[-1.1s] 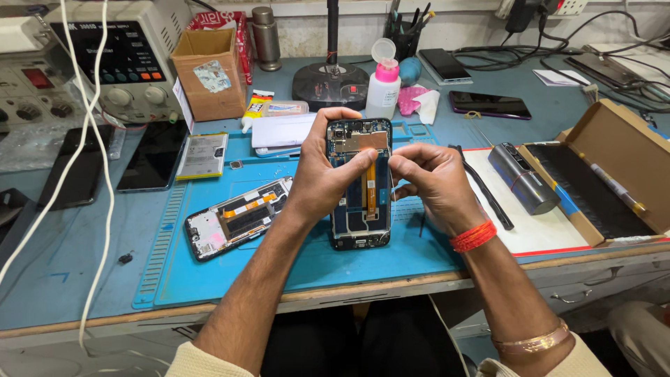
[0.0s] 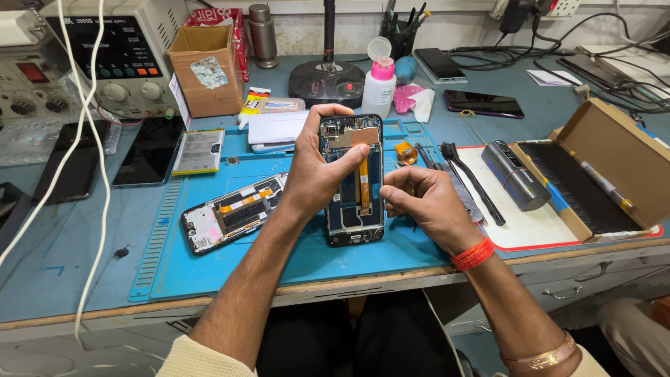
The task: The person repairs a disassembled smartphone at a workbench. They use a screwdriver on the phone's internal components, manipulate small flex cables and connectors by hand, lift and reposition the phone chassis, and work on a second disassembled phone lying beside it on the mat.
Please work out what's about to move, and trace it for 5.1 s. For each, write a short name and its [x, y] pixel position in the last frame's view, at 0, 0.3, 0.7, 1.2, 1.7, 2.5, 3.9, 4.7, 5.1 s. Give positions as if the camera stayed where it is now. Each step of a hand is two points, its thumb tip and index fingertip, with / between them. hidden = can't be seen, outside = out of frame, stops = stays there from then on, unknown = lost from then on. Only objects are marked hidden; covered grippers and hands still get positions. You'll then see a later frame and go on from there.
right hand: [386, 190]/[382, 186] [385, 202]/[382, 199] [385, 207]/[382, 203] [385, 213]/[381, 207] [390, 228]/[381, 207] [381, 229]/[380, 222] [387, 226]/[380, 211] [393, 224]/[387, 205] [391, 220]/[383, 208]

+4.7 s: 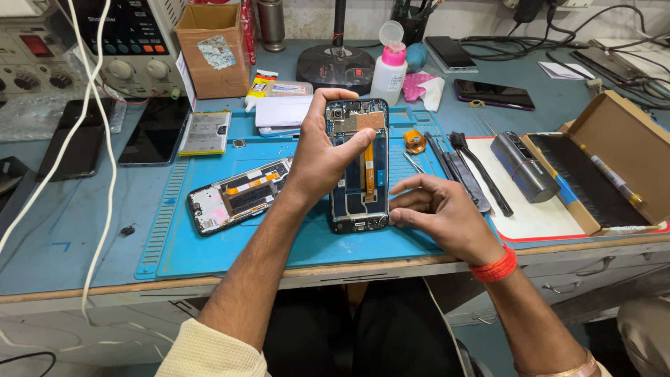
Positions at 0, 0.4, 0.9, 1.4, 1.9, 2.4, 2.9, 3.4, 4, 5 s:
right hand: [397, 214]/[391, 195] [395, 210]/[387, 198] [393, 211]/[386, 200] [391, 211]/[386, 202] [391, 215]/[383, 202] [395, 214]/[386, 201] [388, 218]/[385, 208] stops

